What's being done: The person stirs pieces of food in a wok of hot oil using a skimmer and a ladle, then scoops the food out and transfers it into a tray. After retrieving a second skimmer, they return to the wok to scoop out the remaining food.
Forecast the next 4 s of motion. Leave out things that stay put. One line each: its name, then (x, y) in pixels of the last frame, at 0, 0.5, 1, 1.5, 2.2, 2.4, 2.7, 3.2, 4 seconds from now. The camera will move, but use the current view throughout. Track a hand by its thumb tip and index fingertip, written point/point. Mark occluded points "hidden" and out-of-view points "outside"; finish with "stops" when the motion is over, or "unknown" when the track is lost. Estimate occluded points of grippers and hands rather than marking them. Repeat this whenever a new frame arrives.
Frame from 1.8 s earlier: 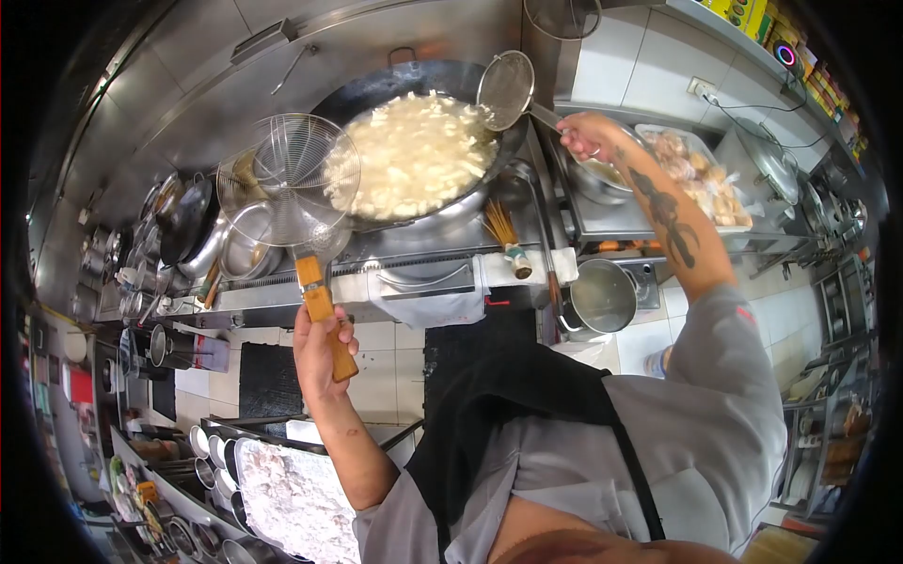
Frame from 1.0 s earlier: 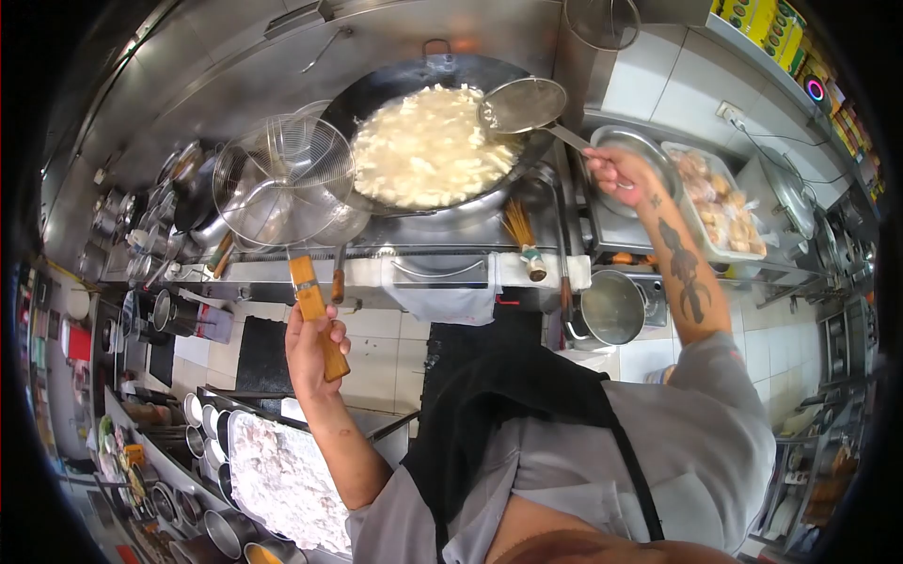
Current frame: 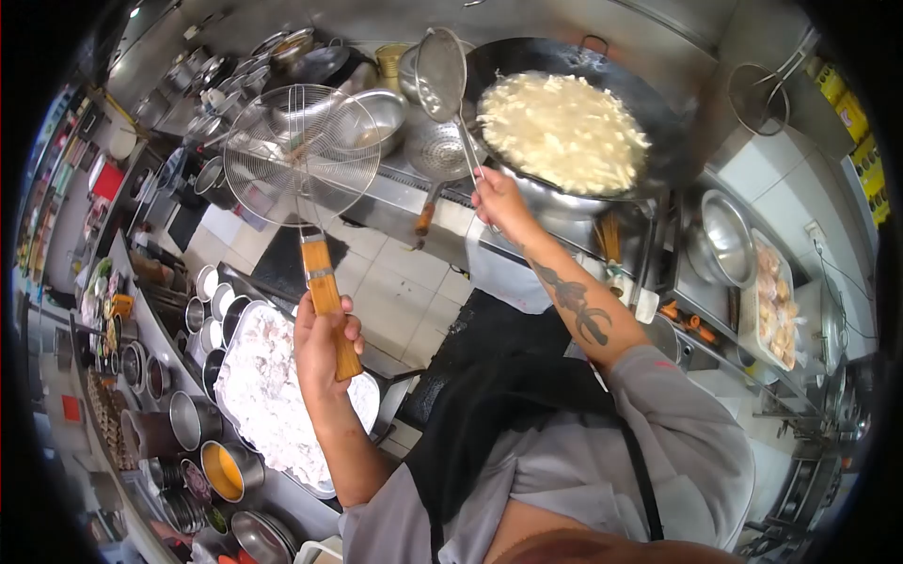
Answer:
wire spider strainer with flat wooden handle: (303, 176) (285, 176) (411, 114) (529, 105) (527, 103) (520, 105) (503, 104) (491, 99) (574, 108)
fine mesh skimmer with metal handle: (442, 79) (411, 81) (625, 73) (640, 116) (694, 144) (687, 156) (670, 164) (636, 138) (675, 140)
left hand: (338, 312)/(334, 286) (318, 318)/(313, 291) (406, 261)/(404, 233) (494, 229)/(497, 208) (500, 226)/(501, 203) (496, 227)/(497, 205) (485, 229)/(487, 205) (479, 241)/(476, 214) (564, 166)/(564, 170)
right hand: (478, 182)/(471, 179) (453, 189)/(452, 180) (660, 180)/(649, 167) (668, 181)/(663, 192) (720, 191)/(716, 195) (720, 197)/(716, 201) (710, 202)/(708, 207) (657, 173)/(656, 176) (701, 202)/(696, 202)

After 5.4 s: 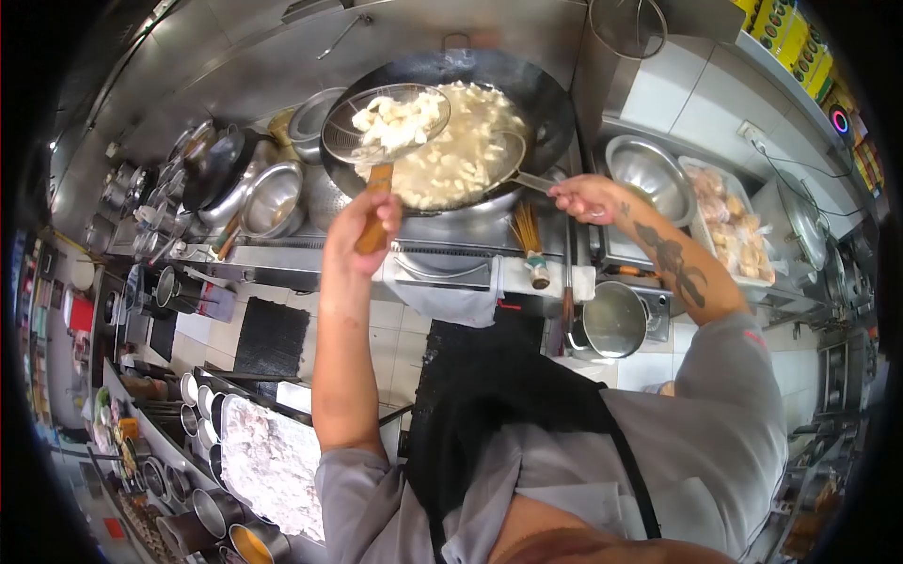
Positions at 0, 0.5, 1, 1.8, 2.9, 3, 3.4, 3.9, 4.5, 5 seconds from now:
wire spider strainer with flat wooden handle: (385, 134) (360, 142) (384, 145) (444, 136) (413, 128) (407, 130) (392, 136) (392, 147) (416, 147) (449, 138)
fine mesh skimmer with metal handle: (497, 159) (493, 151) (523, 126) (483, 72) (539, 143) (519, 156) (483, 150) (520, 141) (517, 87) (507, 65)
left hand: (382, 193)/(385, 195) (361, 205)/(366, 205) (399, 199)/(396, 200) (462, 185)/(458, 187) (410, 200)/(415, 198) (404, 201)/(410, 199) (396, 215)/(400, 212) (390, 217)/(393, 218) (426, 199)/(424, 202) (456, 206)/(456, 202)
right hand: (558, 188)/(556, 193) (561, 192)/(555, 195) (606, 196)/(597, 194) (592, 145)/(579, 144) (595, 175)/(593, 180) (575, 182)/(576, 186) (534, 183)/(537, 189) (591, 205)/(584, 206) (613, 176)/(602, 178) (611, 165)/(597, 164)

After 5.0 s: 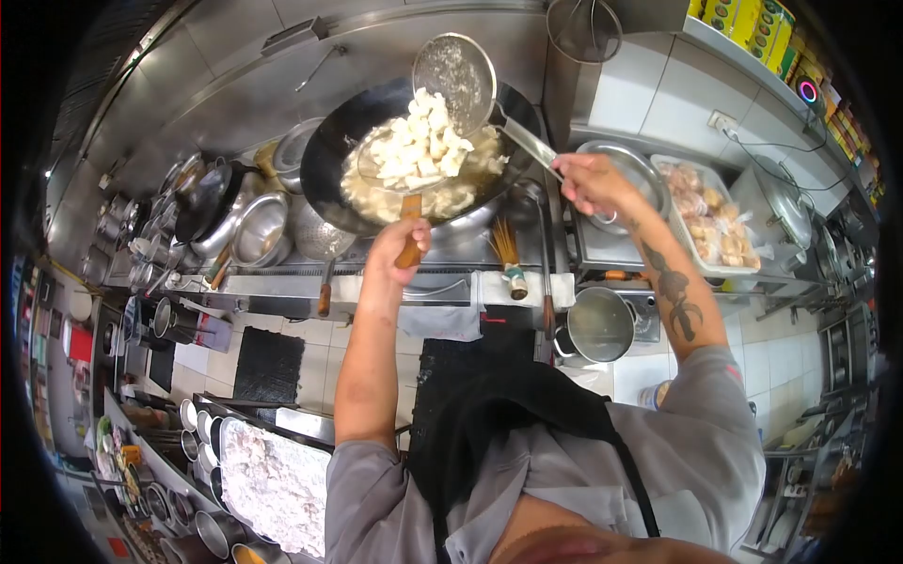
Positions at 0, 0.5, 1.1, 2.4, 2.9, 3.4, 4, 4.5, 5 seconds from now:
wire spider strainer with flat wooden handle: (411, 161) (411, 157) (407, 163) (404, 159) (391, 163) (478, 137) (645, 178) (645, 186) (631, 186)
fine mesh skimmer with metal handle: (457, 86) (480, 74) (507, 124) (512, 120) (506, 130) (479, 184) (480, 153) (487, 149) (467, 152)
left hand: (422, 223)/(423, 220) (419, 232)/(421, 225) (414, 233)/(414, 232) (404, 226)/(409, 221) (397, 232)/(402, 224) (478, 214)/(482, 206) (644, 238)/(639, 233) (656, 247)/(650, 245) (647, 238)/(644, 248)
right hand: (564, 169)/(553, 170) (578, 149)/(569, 155) (578, 168)/(570, 169) (573, 189)/(566, 187) (570, 188)/(564, 188) (513, 240)/(505, 238) (520, 255)/(513, 249) (538, 265)/(528, 255) (524, 260)/(517, 251)

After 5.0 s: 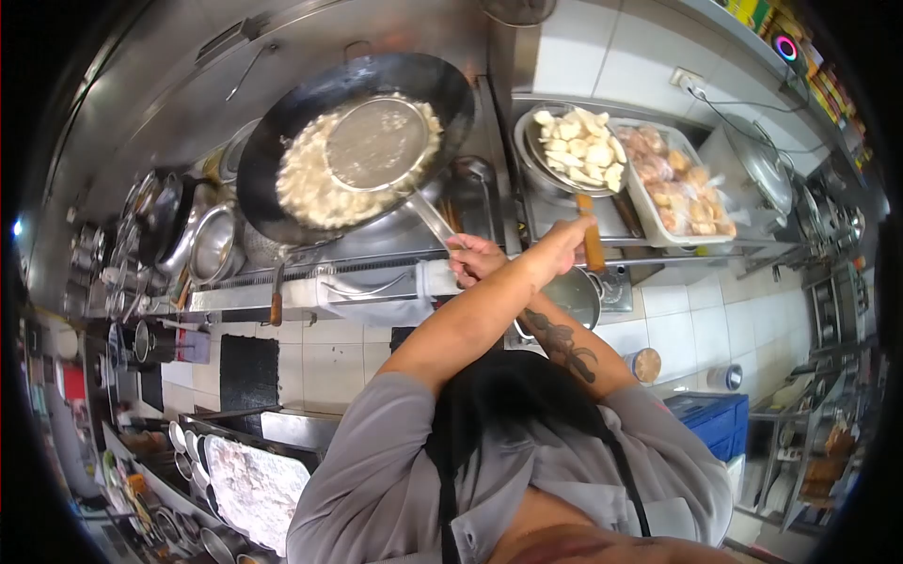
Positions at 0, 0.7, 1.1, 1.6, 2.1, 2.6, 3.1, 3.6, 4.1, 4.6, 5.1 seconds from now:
fine mesh skimmer with metal handle: (380, 147) (418, 96) (402, 105) (413, 88) (386, 157) (359, 149) (368, 143) (355, 95) (408, 138) (344, 186) (345, 178)
perforated steel ladle with brown handle: (268, 244) (268, 244) (262, 242) (256, 243) (180, 268) (186, 221) (257, 182) (298, 166) (272, 165) (234, 180) (231, 188)
left hand: (595, 218)/(595, 227) (269, 307)/(257, 309) (282, 307)/(283, 319) (279, 288)/(279, 291) (216, 330)/(215, 326) (212, 309)/(213, 301) (278, 237)/(276, 241) (306, 221)/(304, 229) (273, 232)/(270, 235) (245, 250)/(241, 254) (243, 249)/(244, 253)
right hand: (454, 255)/(446, 246) (481, 165)/(476, 155) (466, 155)/(463, 151) (474, 131)/(474, 137) (453, 168)/(453, 171) (406, 171)/(406, 172) (443, 188)/(438, 184) (440, 174)/(436, 160) (475, 164)/(475, 168) (415, 201)/(413, 201) (430, 204)/(425, 204)

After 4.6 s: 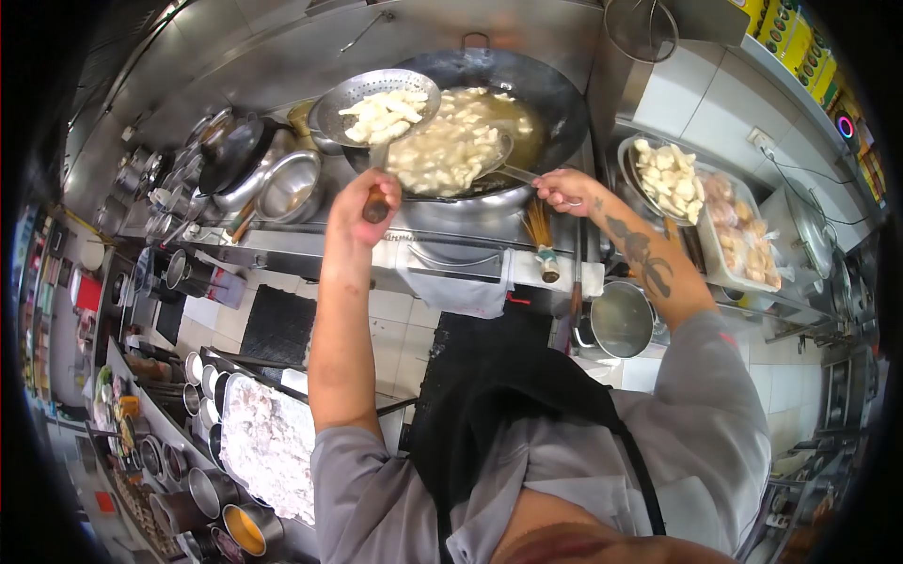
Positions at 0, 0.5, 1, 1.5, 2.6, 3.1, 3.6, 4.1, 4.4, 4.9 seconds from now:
fine mesh skimmer with metal handle: (477, 154) (482, 145) (526, 125) (523, 67) (553, 132) (464, 148) (430, 144) (444, 147) (502, 130) (518, 76)
perforated steel ladle with brown handle: (377, 111) (368, 120) (394, 134) (451, 124) (422, 114) (403, 91) (387, 90) (375, 104) (378, 115) (451, 117)
left hand: (386, 175)/(380, 178) (379, 176)/(378, 180) (408, 183)/(405, 185) (460, 175)/(456, 178) (412, 157)/(411, 162) (393, 135)/(391, 140) (374, 143)/(376, 144) (363, 160)/(362, 162) (378, 167)/(376, 170) (459, 162)/(454, 163)
right hand: (541, 185)/(539, 185) (556, 191)/(551, 190) (598, 189)/(591, 185) (591, 172)/(582, 157) (601, 171)/(602, 177) (515, 180)/(516, 184) (501, 188)/(495, 186) (538, 202)/(528, 197) (580, 197)/(573, 191) (616, 173)/(605, 160)

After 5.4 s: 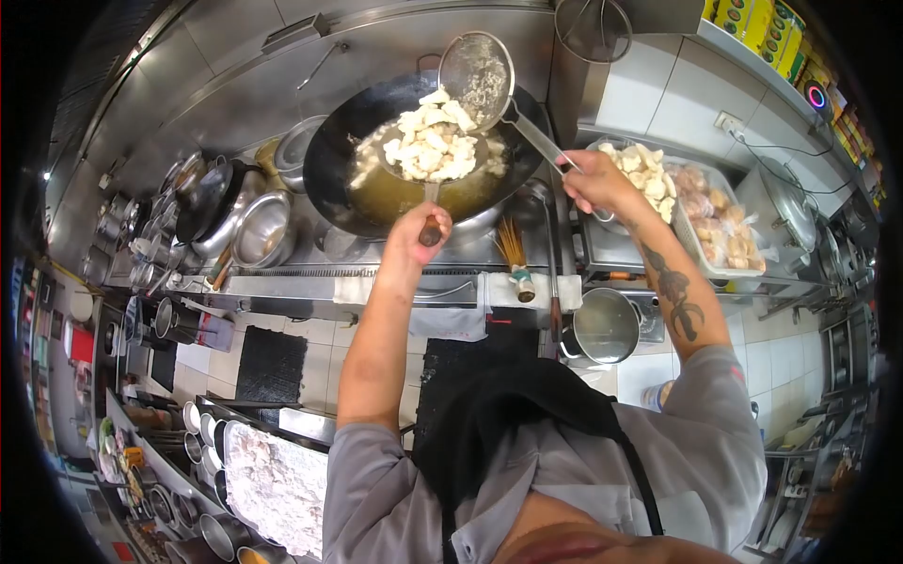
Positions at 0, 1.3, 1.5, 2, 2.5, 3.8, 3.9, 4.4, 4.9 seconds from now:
fine mesh skimmer with metal handle: (477, 85) (519, 124) (526, 107) (469, 129) (435, 133) (456, 80) (461, 78) (497, 109) (504, 133)
perforated steel ladle with brown handle: (432, 145) (394, 138) (382, 133) (355, 128) (348, 136) (403, 155) (401, 155) (386, 159) (325, 166)
left hand: (439, 207)/(435, 210) (387, 199)/(387, 202) (374, 191)/(374, 194) (354, 187)/(352, 190) (352, 195)/(353, 198) (409, 221)/(404, 222) (406, 224)/(400, 224) (386, 235)/(390, 228) (326, 239)/(327, 233)
right hand: (570, 181)/(558, 166) (567, 168)/(571, 174) (561, 158)/(562, 161) (506, 163)/(507, 166) (485, 161)/(486, 164) (571, 152)/(556, 137) (574, 147)/(560, 134) (573, 154)/(568, 151) (573, 174)/(571, 174)

